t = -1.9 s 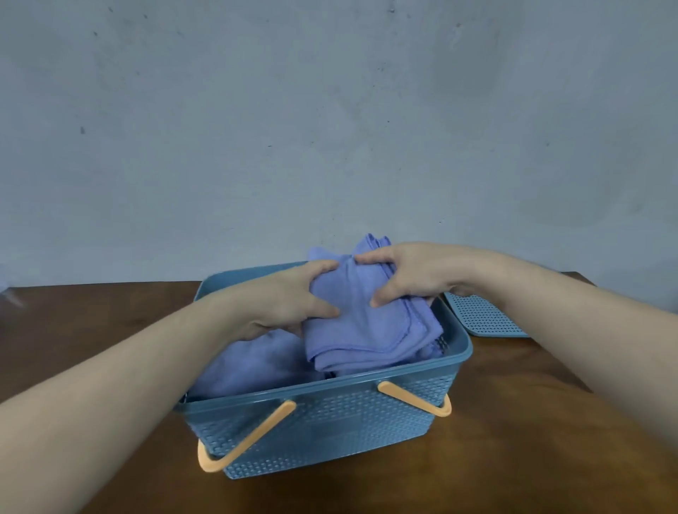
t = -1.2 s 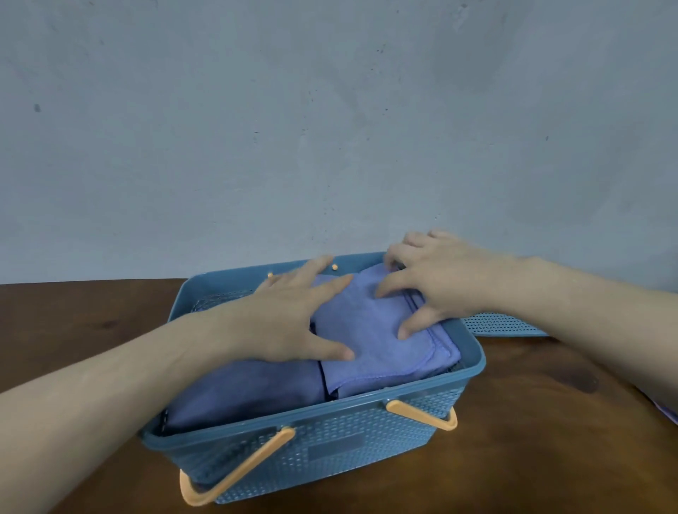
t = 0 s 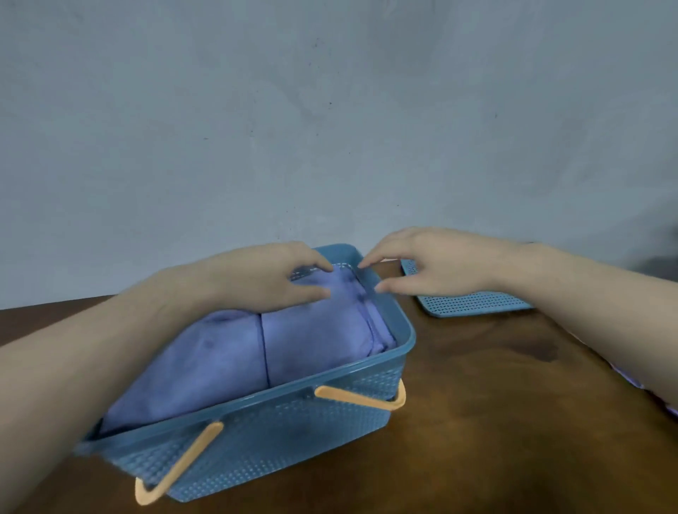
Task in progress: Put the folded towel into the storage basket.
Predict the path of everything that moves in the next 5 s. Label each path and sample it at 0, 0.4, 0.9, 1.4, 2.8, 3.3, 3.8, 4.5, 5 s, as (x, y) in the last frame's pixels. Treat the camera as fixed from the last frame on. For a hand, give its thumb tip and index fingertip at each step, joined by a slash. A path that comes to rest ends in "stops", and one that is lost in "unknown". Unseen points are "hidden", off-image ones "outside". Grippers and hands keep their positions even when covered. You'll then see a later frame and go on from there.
folded purple towel with lettering: (627, 375) (627, 375) (627, 375) (618, 345) (453, 278) (312, 283) (327, 317) (332, 325) (331, 328)
left hand: (332, 292)/(335, 268) (512, 272)/(506, 257) (650, 297)/(639, 287) (655, 310)/(657, 281) (441, 250)/(462, 211) (270, 259)/(287, 221) (295, 323)/(291, 269) (306, 367)/(312, 288) (314, 341)/(316, 298)
right hand: (374, 287)/(358, 267) (566, 280)/(543, 266) (677, 311)/outside (677, 344)/outside (490, 233)/(492, 195) (344, 249)/(343, 180) (342, 280)/(310, 284) (367, 353)/(320, 298) (336, 343)/(313, 294)

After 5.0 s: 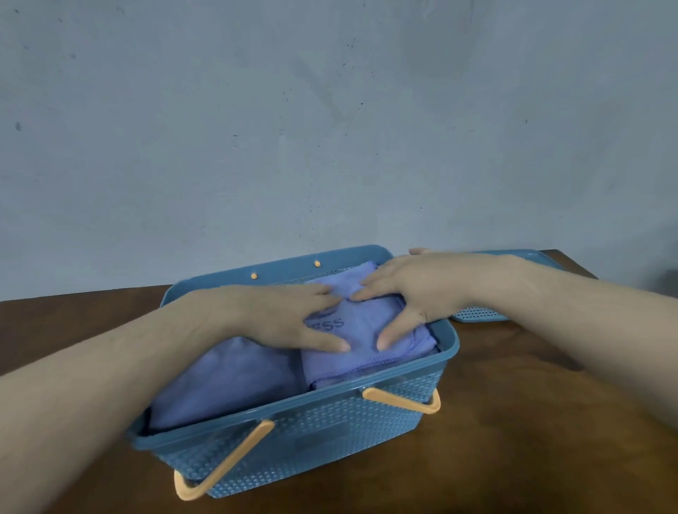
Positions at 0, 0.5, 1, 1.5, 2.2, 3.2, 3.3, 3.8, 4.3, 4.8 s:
folded purple towel with lettering: (366, 331) (362, 352) stops
folded purple towel: outside outside outside outside outside (385, 272) (346, 280) (228, 337) (234, 348) (239, 364)
left hand: (349, 343)/(346, 299) (553, 303)/(546, 272) outside outside outside (357, 276)/(374, 232) (311, 290)/(333, 241) (187, 346)/(212, 292) (201, 381)/(221, 327) (211, 393)/(234, 327)
right hand: (373, 347)/(345, 296) (586, 319)/(558, 286) outside outside outside (425, 278)/(412, 220) (386, 296)/(369, 226) (260, 347)/(241, 281) (255, 357)/(252, 300) (266, 392)/(224, 335)

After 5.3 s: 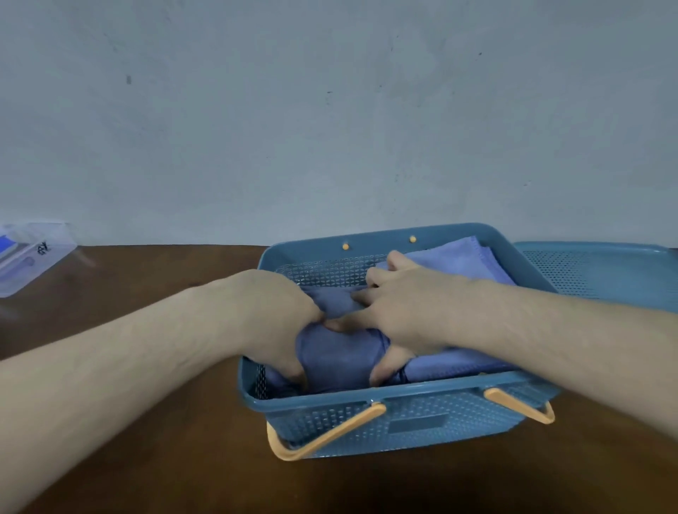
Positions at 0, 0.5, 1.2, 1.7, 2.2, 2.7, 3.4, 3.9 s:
folded purple towel: (337, 348) (354, 347) (354, 347) (354, 347) (354, 347) (354, 347) (354, 347) hidden
folded purple towel with lettering: outside outside outside outside outside outside (529, 265) (324, 305)
left hand: (301, 379)/(305, 342) (459, 316)/(443, 280) outside outside outside outside (507, 240)/(518, 195) (295, 288)/(305, 252)
right hand: (360, 375)/(318, 321) (521, 327)/(470, 260) outside outside outside outside (591, 252)/(581, 217) (367, 303)/(344, 254)

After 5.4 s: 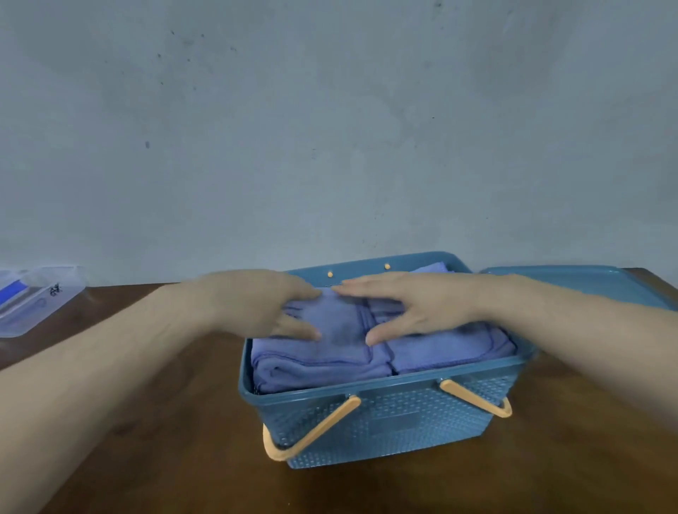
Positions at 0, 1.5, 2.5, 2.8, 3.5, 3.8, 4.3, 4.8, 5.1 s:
folded purple towel with lettering: (318, 339) hidden (217, 315) (217, 315) (217, 315) (217, 315) hidden hidden hidden
blue perforated basket lid: (577, 288) (584, 300) (659, 301) (677, 315) (631, 329) (522, 302) (366, 282) (361, 301) (359, 306)
left hand: (325, 334)/(311, 309) (590, 347)/(573, 328) outside/(652, 289) outside (627, 303)/(563, 226) (496, 306)/(434, 247) (281, 300)/(278, 290) (289, 301)/(281, 307) (278, 308)/(285, 304)
right hand: (366, 340)/(331, 287) outside/(658, 327) outside outside outside outside (538, 256)/(515, 231) (485, 278)/(466, 266) (477, 285)/(464, 272)

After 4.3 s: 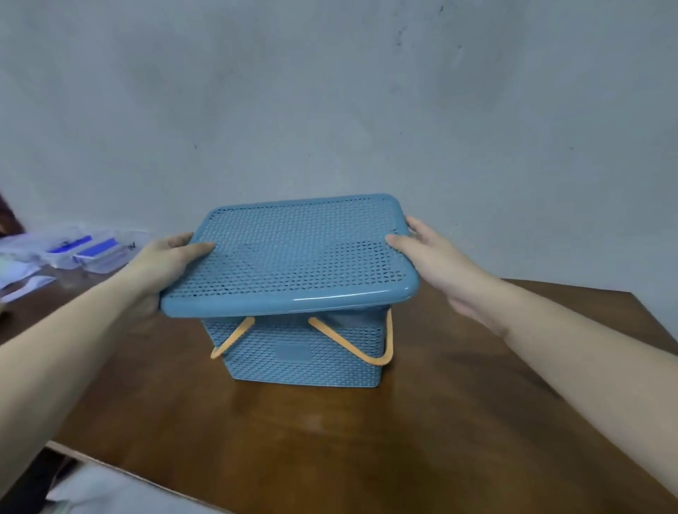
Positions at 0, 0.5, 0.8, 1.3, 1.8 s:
blue perforated basket lid: (297, 252) (301, 271) (300, 275) (311, 270) (331, 265)
left hand: (213, 246)/(218, 242) (241, 257)/(241, 263) (234, 262)/(243, 261) (243, 252)/(252, 248) (265, 247)/(270, 235)
right hand: (388, 238)/(385, 220) (382, 259)/(377, 250) (378, 265)/(383, 257) (382, 263)/(392, 250) (395, 260)/(408, 241)

